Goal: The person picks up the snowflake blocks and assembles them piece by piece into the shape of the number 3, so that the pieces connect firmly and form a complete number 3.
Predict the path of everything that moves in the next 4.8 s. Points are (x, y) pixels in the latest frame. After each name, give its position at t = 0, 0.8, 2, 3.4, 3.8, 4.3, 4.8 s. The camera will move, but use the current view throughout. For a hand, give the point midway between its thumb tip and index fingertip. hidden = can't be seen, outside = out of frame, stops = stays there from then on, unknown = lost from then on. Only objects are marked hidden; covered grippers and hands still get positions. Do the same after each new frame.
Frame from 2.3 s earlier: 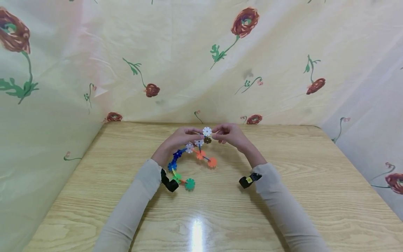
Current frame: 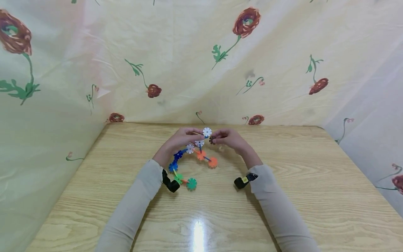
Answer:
multicolored snowflake block assembly: (190, 148) (190, 148) (189, 151) (187, 153) (188, 154) (184, 154) (182, 153)
brown snowflake block: (212, 141) (214, 131) (214, 133) (210, 133) (211, 132) (207, 130) (202, 128)
left hand: (210, 136) (210, 135) (211, 136) (210, 134) (210, 133) (207, 132) (203, 130)
right hand: (218, 139) (222, 131) (220, 133) (216, 134) (216, 133) (216, 131) (212, 143)

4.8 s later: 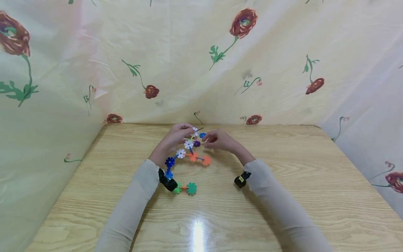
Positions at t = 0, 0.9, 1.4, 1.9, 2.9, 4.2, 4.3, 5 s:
purple snowflake block: (196, 143) (199, 146) (204, 146) (208, 135) (210, 130) stops
left hand: (201, 131) (201, 129) (201, 130) (202, 131) (204, 130) (205, 132) (205, 132) (210, 131)
right hand: (210, 144) (206, 148) (212, 144) (215, 133) (218, 129) stops

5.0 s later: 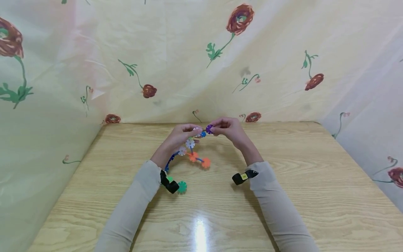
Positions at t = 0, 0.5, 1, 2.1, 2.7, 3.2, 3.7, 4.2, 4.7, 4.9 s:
purple snowflake block: (210, 130) (209, 129) (208, 131) (203, 127) (200, 126) stops
blue snowflake block: (203, 134) (203, 134) (203, 134) (203, 134) (203, 134) (202, 136) (204, 140) stops
right hand: (217, 127) (216, 128) (216, 130) (216, 125) (212, 136) (209, 136) (214, 141) stops

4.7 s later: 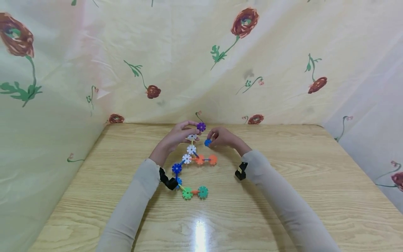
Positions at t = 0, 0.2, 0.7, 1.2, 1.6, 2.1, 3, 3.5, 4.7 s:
blue snowflake block: (208, 142) (208, 143) (208, 137) (211, 129) (210, 128) (209, 129) stops
right hand: (215, 143) (215, 143) (215, 136) (217, 130) (217, 128) (216, 129) (214, 131) stops

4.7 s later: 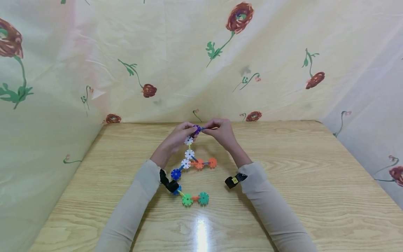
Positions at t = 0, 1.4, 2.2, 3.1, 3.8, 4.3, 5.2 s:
multicolored snowflake block assembly: (186, 164) (177, 160) stops
purple snowflake block: (197, 130) (186, 126) stops
blue snowflake block: (203, 128) (193, 126) stops
left hand: (203, 128) (194, 123) stops
right hand: (209, 129) (200, 137) (195, 136) (195, 136) (195, 137) (195, 139) (200, 141)

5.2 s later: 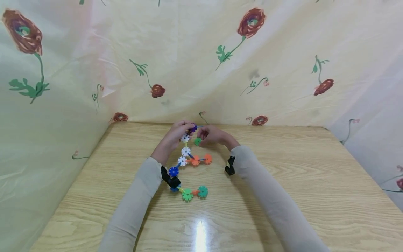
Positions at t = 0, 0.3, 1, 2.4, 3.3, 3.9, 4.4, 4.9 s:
blue snowflake block: (200, 127) (200, 127) (202, 128) stops
light green snowflake block: (198, 141) (201, 142) (211, 143) (212, 132) stops
left hand: (201, 125) (202, 126) (204, 127) (207, 128) stops
right hand: (206, 142) (208, 142) (218, 140) (220, 131) stops

